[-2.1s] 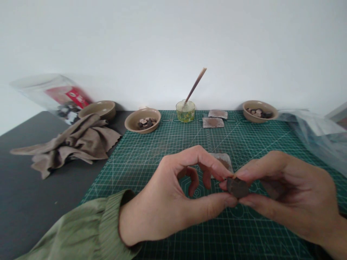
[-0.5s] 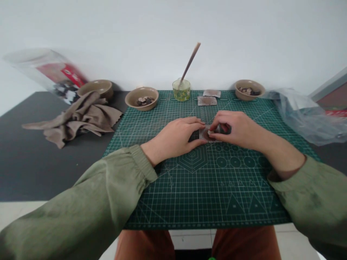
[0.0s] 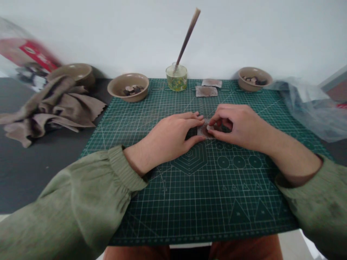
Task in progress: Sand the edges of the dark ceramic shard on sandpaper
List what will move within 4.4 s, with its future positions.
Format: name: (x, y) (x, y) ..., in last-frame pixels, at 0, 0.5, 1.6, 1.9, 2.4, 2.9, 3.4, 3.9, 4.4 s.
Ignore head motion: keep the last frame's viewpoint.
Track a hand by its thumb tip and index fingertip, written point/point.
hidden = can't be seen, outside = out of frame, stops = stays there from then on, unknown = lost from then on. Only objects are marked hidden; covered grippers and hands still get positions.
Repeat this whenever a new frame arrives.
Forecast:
dark ceramic shard: (210, 128) (213, 129) (210, 126) (210, 125) (215, 130) (205, 132) (210, 125) (209, 133) (221, 105)
left hand: (206, 138)/(207, 125) (205, 138)/(206, 126) (205, 138)/(207, 126) (205, 138)/(206, 126) (205, 138)/(206, 125) (205, 138)/(206, 125) (204, 139)/(202, 127) (202, 140)/(206, 111) (205, 140)/(209, 114)
right hand: (211, 132)/(211, 129) (213, 132)/(212, 130) (212, 131)/(213, 129) (212, 131)/(213, 130) (212, 132)/(213, 130) (210, 132)/(211, 131) (210, 132)/(211, 129) (209, 133)/(209, 131) (219, 113)/(222, 109)

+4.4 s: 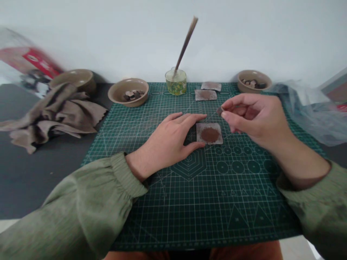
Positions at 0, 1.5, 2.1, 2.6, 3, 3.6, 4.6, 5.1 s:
dark ceramic shard: (220, 111) (220, 137) (220, 136) (220, 137) (219, 138) stops
left hand: (205, 145)/(209, 119) (216, 150)/(217, 133) (217, 146)/(215, 131) (215, 152)/(215, 132) (216, 152)/(214, 133) (218, 149)/(212, 134) (215, 152)/(212, 133) (215, 152)/(212, 136)
right hand: (218, 120)/(221, 115) (221, 150)/(225, 129) (219, 150)/(222, 128) (220, 149)/(224, 129) (220, 150)/(223, 130) (219, 152)/(223, 131) (220, 150)/(222, 131) (220, 149)/(222, 134)

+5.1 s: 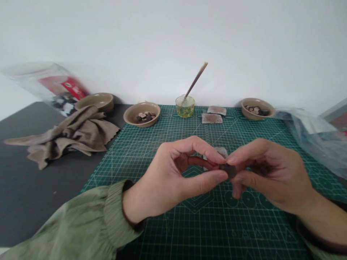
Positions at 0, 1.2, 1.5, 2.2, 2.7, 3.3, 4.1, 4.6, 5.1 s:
dark ceramic shard: (228, 171) (228, 148) (218, 157) (218, 158) (218, 156) (219, 155) (217, 161) (211, 157) (220, 156)
left hand: (226, 185)/(224, 168) (213, 168)/(216, 148) (208, 169)/(211, 153) (208, 168)/(212, 154) (207, 168)/(210, 154) (207, 168)/(208, 155) stops
right hand: (230, 180)/(233, 166) (227, 158)/(227, 147) (220, 161)/(216, 155) (220, 161)/(218, 157) (217, 160)/(218, 157) stops

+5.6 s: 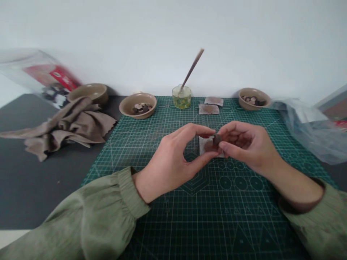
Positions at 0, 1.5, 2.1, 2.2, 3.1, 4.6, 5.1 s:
dark ceramic shard: (216, 140) (224, 154) (224, 156) (223, 156) (221, 151) (206, 139) (204, 137)
sandpaper square with round brown stain: (210, 147) (210, 147) (210, 147) (210, 147) (210, 147) (222, 96) (213, 102)
left hand: (215, 154)/(214, 136) (223, 168)/(219, 150) (220, 158)/(219, 151) (221, 162)/(219, 152) (219, 162)/(215, 147) (206, 144)/(206, 138) (205, 143)/(205, 136)
right hand: (215, 150)/(219, 140) (223, 166)/(227, 147) (223, 169)/(227, 148) (223, 168)/(228, 148) (230, 156)/(226, 134) (223, 96)/(224, 97) (211, 108)/(217, 103)

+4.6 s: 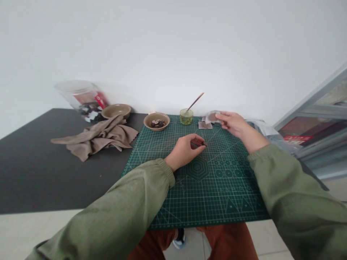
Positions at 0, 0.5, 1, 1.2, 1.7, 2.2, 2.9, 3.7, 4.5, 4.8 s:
dark ceramic shard: (205, 144) (204, 143) (202, 140) (200, 137) (207, 144) (214, 142) (209, 148) stops
sandpaper square with round brown stain: (213, 117) (207, 120) (203, 120) stops
worn sandpaper piece with brown smear: (205, 126) (204, 126) (210, 135) (208, 150) (208, 150) (210, 148) (207, 148) stops
left hand: (205, 148)/(205, 144) (205, 147)/(205, 142) (203, 144)/(203, 139) (201, 141)/(201, 136) (207, 148)/(207, 143) (205, 156)/(207, 148) (203, 154)/(206, 152) (203, 156)/(204, 153) stops
right hand: (214, 117)/(215, 117) (206, 124)/(210, 121) (212, 133)/(214, 129) (217, 141)/(219, 136) (208, 146)/(206, 142) (215, 145)/(210, 142) (211, 152)/(208, 149) stops

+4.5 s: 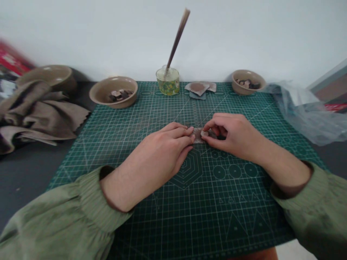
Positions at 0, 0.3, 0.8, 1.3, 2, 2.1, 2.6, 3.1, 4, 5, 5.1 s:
left hand: (192, 147)/(199, 142) (192, 147)/(198, 140) (191, 147)/(197, 141) (192, 150)/(196, 141) (192, 152)/(196, 139) (192, 152)/(196, 137) (193, 152)/(197, 138) (193, 152)/(197, 139) (192, 152)/(196, 139) (197, 138)/(203, 127) (197, 136)/(201, 126)
right hand: (202, 137)/(204, 135) (202, 137)/(204, 135) (202, 137)/(203, 136) (203, 137)/(204, 135) (204, 137)/(204, 135) (203, 138)/(203, 136) (204, 137)/(204, 134) (203, 138)/(203, 136) (204, 136)/(204, 133) (206, 142)/(205, 128) (210, 136)/(206, 124)

